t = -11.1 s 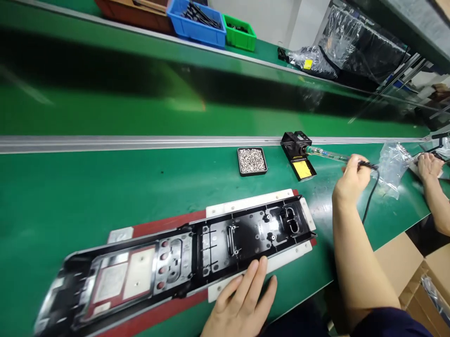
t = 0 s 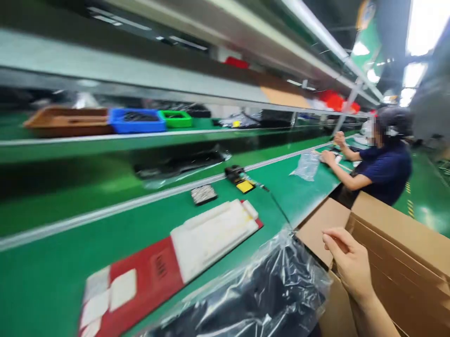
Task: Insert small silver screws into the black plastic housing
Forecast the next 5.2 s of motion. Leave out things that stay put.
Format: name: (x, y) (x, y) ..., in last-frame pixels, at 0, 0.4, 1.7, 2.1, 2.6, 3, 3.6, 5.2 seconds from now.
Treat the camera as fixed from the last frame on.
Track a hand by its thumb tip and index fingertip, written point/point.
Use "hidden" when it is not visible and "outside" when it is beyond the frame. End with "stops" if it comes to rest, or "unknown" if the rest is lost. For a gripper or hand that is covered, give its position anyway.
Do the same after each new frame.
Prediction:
black plastic housing: hidden outside hidden (179, 247) (181, 255) (185, 252) (174, 260) (211, 229)
right hand: (317, 235)/(314, 236) (279, 309)/(279, 322) unknown

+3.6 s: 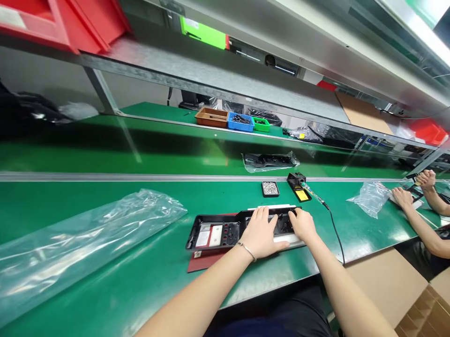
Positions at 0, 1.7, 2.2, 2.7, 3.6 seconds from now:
right hand: (289, 212)/(294, 217) (262, 188)/(266, 186) (264, 191)/(268, 189) (263, 189)/(267, 189) (270, 216)/(266, 216)

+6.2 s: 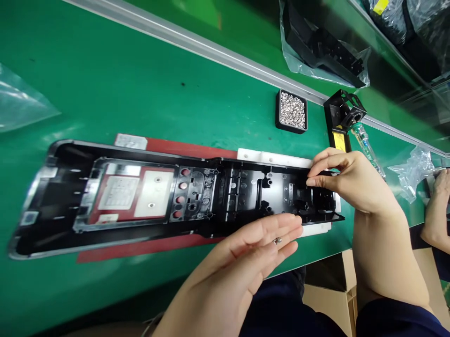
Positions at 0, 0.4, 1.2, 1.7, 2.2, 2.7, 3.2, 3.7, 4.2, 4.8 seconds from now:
handful of small silver screws: (277, 241) (278, 254) hidden hidden hidden hidden (278, 262) (269, 271) (266, 261) hidden
left hand: (275, 232)/(292, 217) (265, 228)/(294, 221) (281, 238)/(301, 230) (280, 238)/(296, 232) (283, 234)/(299, 230) (284, 236)/(300, 230) (268, 232)/(299, 228) (267, 235)/(294, 230) (264, 233)/(287, 225) (264, 232)/(284, 225)
right hand: (302, 178)/(309, 179) (299, 257)/(285, 257) (321, 208)/(314, 207) (310, 207)/(305, 212) (321, 196)/(318, 192) (313, 193)/(310, 185) (309, 264)/(290, 260) (294, 261)/(276, 272) (291, 258)/(273, 262) (291, 217)/(282, 217)

